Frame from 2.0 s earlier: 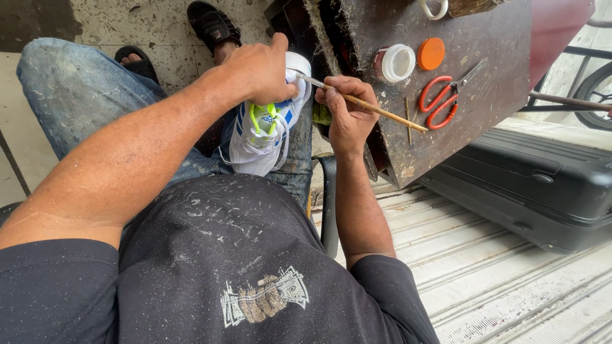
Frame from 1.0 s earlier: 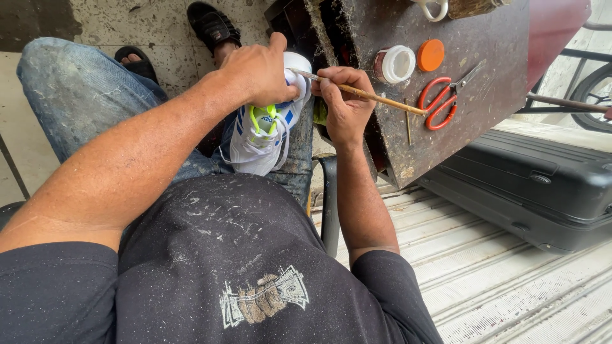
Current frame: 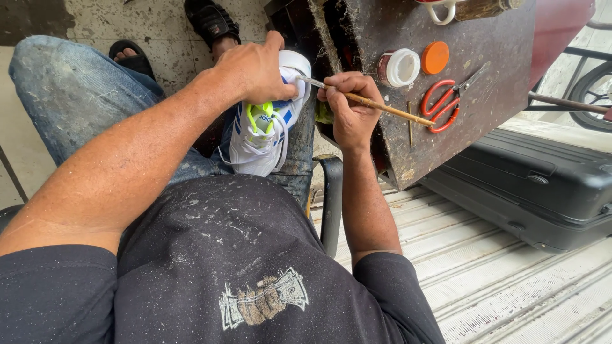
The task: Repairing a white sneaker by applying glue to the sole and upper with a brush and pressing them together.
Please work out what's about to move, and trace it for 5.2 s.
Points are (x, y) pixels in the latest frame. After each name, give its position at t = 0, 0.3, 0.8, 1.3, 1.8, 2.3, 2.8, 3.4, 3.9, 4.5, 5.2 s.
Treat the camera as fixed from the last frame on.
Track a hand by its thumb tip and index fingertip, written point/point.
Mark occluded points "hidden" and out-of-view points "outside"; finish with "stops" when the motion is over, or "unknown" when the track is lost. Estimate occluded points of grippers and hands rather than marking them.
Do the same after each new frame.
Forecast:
wooden-handled glue brush: (366, 101) (361, 109) (364, 112) (362, 111) (364, 106) (361, 96) (360, 94) (353, 101) (348, 121) (455, 91) (458, 100)
left hand: (299, 90)/(277, 52) (296, 92)/(276, 51) (297, 91)/(275, 50) (296, 91)/(273, 50) (295, 91)/(273, 50) (291, 87)/(269, 49) (292, 91)/(273, 52) (296, 92)/(274, 53) (297, 95)/(276, 51) (278, 102)/(274, 60) (285, 102)/(263, 44)
right hand: (332, 86)/(340, 91) (328, 91)/(334, 98) (329, 96)/(336, 105) (327, 95)/(335, 102) (328, 90)/(336, 97) (324, 82)/(333, 87) (323, 80)/(330, 85) (315, 78)/(323, 85) (311, 84)/(315, 93) (422, 70)/(424, 73) (452, 79)/(446, 89)

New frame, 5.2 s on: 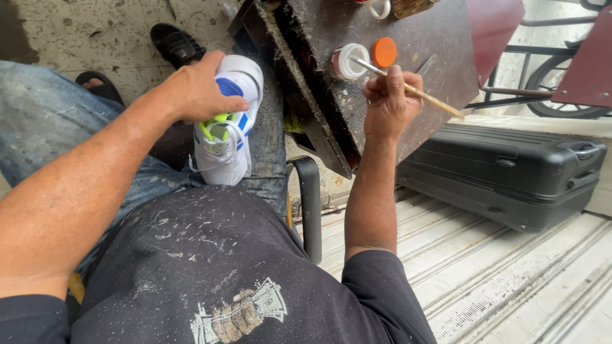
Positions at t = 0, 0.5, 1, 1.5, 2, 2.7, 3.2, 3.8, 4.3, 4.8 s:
wooden-handled glue brush: (406, 88) (337, 117) (295, 128) (295, 132) (295, 101) (305, 122) (307, 121) (289, 130) (290, 120) (302, 106)
left hand: (246, 106)/(221, 57) (242, 101)/(225, 70) (246, 104)/(226, 69) (246, 105)/(227, 71) (247, 107)/(225, 70) (252, 106)/(229, 72) (249, 105)/(226, 72) (245, 103)/(221, 70) stops
right hand: (397, 69)/(394, 79) (301, 105)/(310, 106) (272, 103)/(273, 110) (273, 110)/(272, 115) (264, 85)/(262, 93) (276, 101)/(278, 109) (275, 105)/(277, 112) (268, 114)/(266, 118) (264, 101)/(262, 105) (268, 93)/(273, 99)

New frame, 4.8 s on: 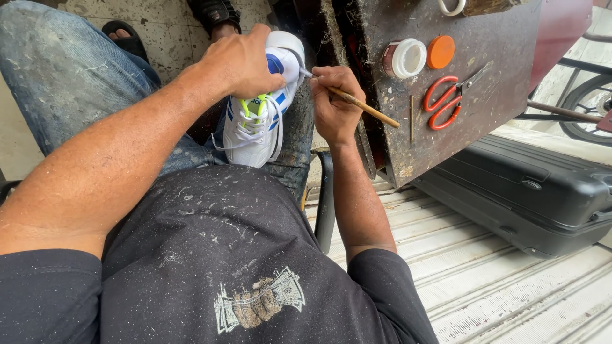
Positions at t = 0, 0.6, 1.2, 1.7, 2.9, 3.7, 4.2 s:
wooden-handled glue brush: (348, 97) (350, 96) (348, 94) (346, 94) (330, 110) (334, 109) (356, 109)
right hand: (314, 77)/(319, 85) (313, 77)/(320, 84) (313, 75)/(319, 81) (310, 75)/(316, 83) (302, 80)/(302, 89) (298, 79)/(303, 90) (318, 84)/(325, 92)

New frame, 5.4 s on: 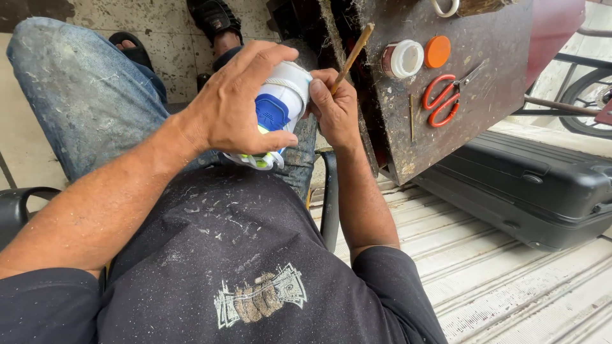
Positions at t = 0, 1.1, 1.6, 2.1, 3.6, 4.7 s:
white sneaker with blue and lime trim: (273, 115) (269, 120) (267, 119) (256, 111) (246, 106) (251, 79)
wooden-handled glue brush: (342, 73) (345, 82) (336, 73) (333, 61) (309, 71) (315, 61)
left hand: (293, 143)/(293, 52) (297, 146)/(281, 61) (295, 123)/(271, 55) (259, 140)/(270, 53) (255, 101)/(247, 41) (253, 106)/(223, 59)
right hand: (315, 83)/(306, 83) (313, 95)/(309, 98) (307, 89)/(301, 94) (305, 79)/(301, 84) (273, 97)/(280, 71) (278, 98)/(289, 70)

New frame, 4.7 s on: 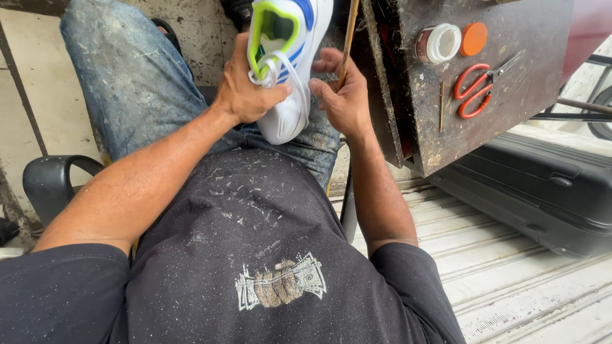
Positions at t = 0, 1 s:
wooden-handled glue brush: (348, 46) (331, 54)
left hand: (284, 89)/(259, 41) (292, 81)/(251, 28)
right hand: (310, 82)/(321, 55) (308, 82)/(309, 70)

